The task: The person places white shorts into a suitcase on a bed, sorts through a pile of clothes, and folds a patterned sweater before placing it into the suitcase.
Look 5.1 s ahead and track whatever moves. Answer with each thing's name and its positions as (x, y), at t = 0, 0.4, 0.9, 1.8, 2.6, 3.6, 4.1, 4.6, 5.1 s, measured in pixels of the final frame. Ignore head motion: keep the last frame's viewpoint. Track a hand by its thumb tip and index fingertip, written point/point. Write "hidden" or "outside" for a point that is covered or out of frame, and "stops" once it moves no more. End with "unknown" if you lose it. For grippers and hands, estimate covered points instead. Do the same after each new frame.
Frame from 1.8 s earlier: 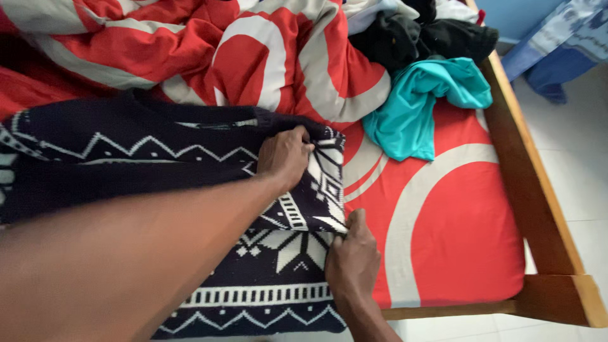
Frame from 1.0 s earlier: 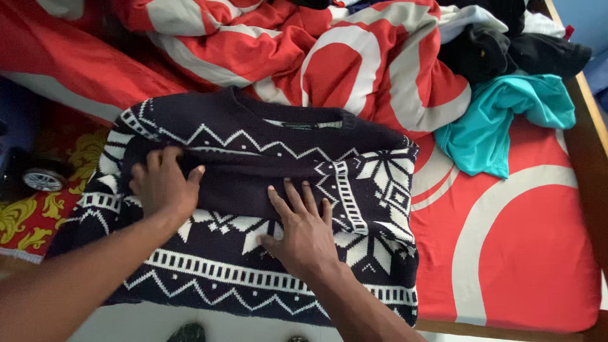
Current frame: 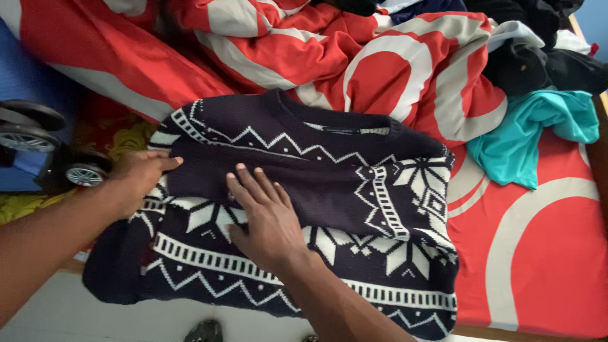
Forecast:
navy and white patterned sweater: (299, 211) (300, 213) (304, 212) (288, 219) (300, 212) (311, 211) stops
left hand: (185, 164)/(169, 163) (173, 181)/(156, 181) (205, 167)/(213, 172) (219, 198)/(195, 151) (181, 195)/(173, 169) (223, 122)/(205, 119) (287, 205)/(288, 134) (284, 212)/(281, 137) (281, 211)/(281, 140)
right hand: (230, 229)/(232, 175) (220, 237)/(209, 181) (221, 236)/(212, 187) (342, 185)/(314, 184) (417, 199)/(390, 197) (390, 213)/(408, 176) (404, 193)/(412, 191) (404, 201)/(412, 198) (409, 215)/(437, 202)

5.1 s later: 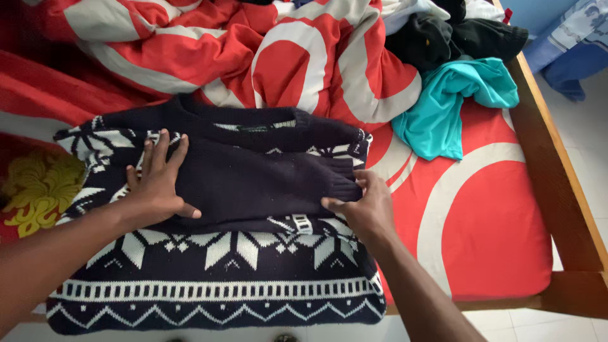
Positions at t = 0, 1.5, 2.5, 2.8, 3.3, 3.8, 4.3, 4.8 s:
navy and white patterned sweater: (223, 214) (211, 204) (211, 205) (212, 204) (215, 199) (220, 207) (229, 174) (241, 103)
left hand: (199, 218)/(185, 139) (177, 217)/(193, 150) (175, 218)/(191, 151) (173, 220)/(191, 149) (164, 157)/(123, 128) (98, 138)/(105, 146) (86, 46)/(97, 47) outside
right hand: (329, 197)/(359, 177) (329, 163)/(327, 145) (306, 191)/(314, 190) (326, 159)/(318, 153) (333, 174)/(360, 162) (331, 154)/(347, 150) (369, 89)/(371, 77) outside

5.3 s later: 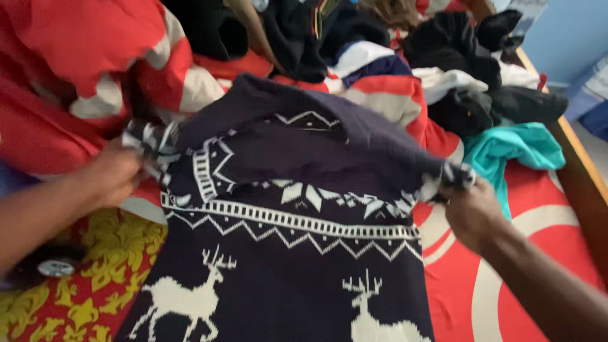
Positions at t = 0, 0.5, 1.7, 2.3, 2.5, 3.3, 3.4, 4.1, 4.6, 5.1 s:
navy and white patterned sweater: (295, 223) (302, 290) (282, 292) (293, 276) (298, 275) (365, 302) (364, 313) outside (469, 328) (427, 239)
left hand: (154, 153)/(161, 140) (169, 258)/(168, 251) (200, 198)/(178, 185) (210, 171)/(215, 190) (216, 180)/(221, 186) (247, 180)/(244, 189) (242, 182)/(242, 186) (231, 284)/(234, 271) (308, 169)/(300, 182) (304, 90)/(297, 96)
right hand: (441, 183)/(443, 170) (456, 277)/(449, 262) (389, 218)/(385, 228) (406, 197)/(428, 198) (405, 200)/(418, 206) (588, 291)/(573, 278) (597, 312)/(586, 295) unknown

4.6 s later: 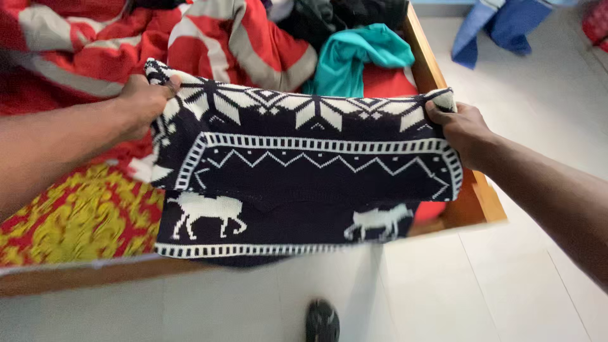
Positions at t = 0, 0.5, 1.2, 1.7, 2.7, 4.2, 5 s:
navy and white patterned sweater: (302, 171) (298, 133) (304, 162) (297, 161) (299, 158) (295, 156) (291, 155)
left hand: (179, 80)/(180, 93) (176, 20)/(175, 27) (179, 178)/(191, 175) (227, 134)/(226, 151) (220, 133)/(212, 152) (200, 125)/(187, 149) (219, 158)/(215, 153)
right hand: (426, 105)/(424, 117) (402, 49)/(407, 48) (415, 193)/(412, 177) (390, 134)/(388, 149) (384, 132)/(396, 149) (393, 122)/(412, 129) (278, 163)/(291, 135)

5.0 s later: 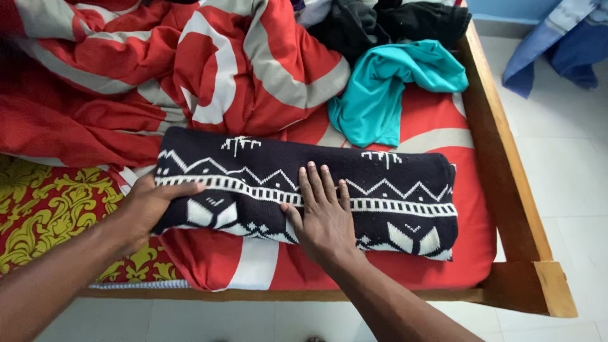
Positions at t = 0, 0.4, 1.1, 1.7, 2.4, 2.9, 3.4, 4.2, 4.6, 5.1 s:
navy and white patterned sweater: (302, 195) (343, 197) (380, 209) (386, 205) (392, 203) (394, 209) (395, 210) (396, 214) (380, 215) (323, 230)
left hand: (203, 193)/(202, 180) (340, 198)/(313, 144) (407, 204)/(402, 183) (356, 251)/(344, 211) (383, 219)/(365, 207) (392, 196)/(334, 155) (388, 202)/(387, 162) (386, 199)/(333, 150) (349, 209)/(325, 211) (272, 223)/(283, 227)
right hand: (283, 206)/(306, 168) (358, 146)/(327, 152) (415, 191)/(407, 188) (424, 176)/(441, 187) (448, 187)/(461, 191) (447, 189)/(464, 209) (418, 208)/(423, 172) (430, 202)/(479, 177) (428, 207)/(412, 216) (375, 225)/(365, 232)

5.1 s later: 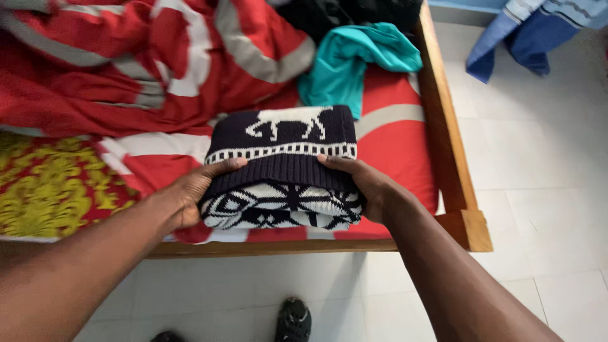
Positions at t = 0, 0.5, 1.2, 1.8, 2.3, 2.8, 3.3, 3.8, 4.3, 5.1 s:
navy and white patterned sweater: (283, 169) outside hidden hidden outside outside outside outside outside outside
left hand: (242, 163)/(253, 172) outside unknown
right hand: (321, 159)/(317, 171) outside/(70, 55) unknown

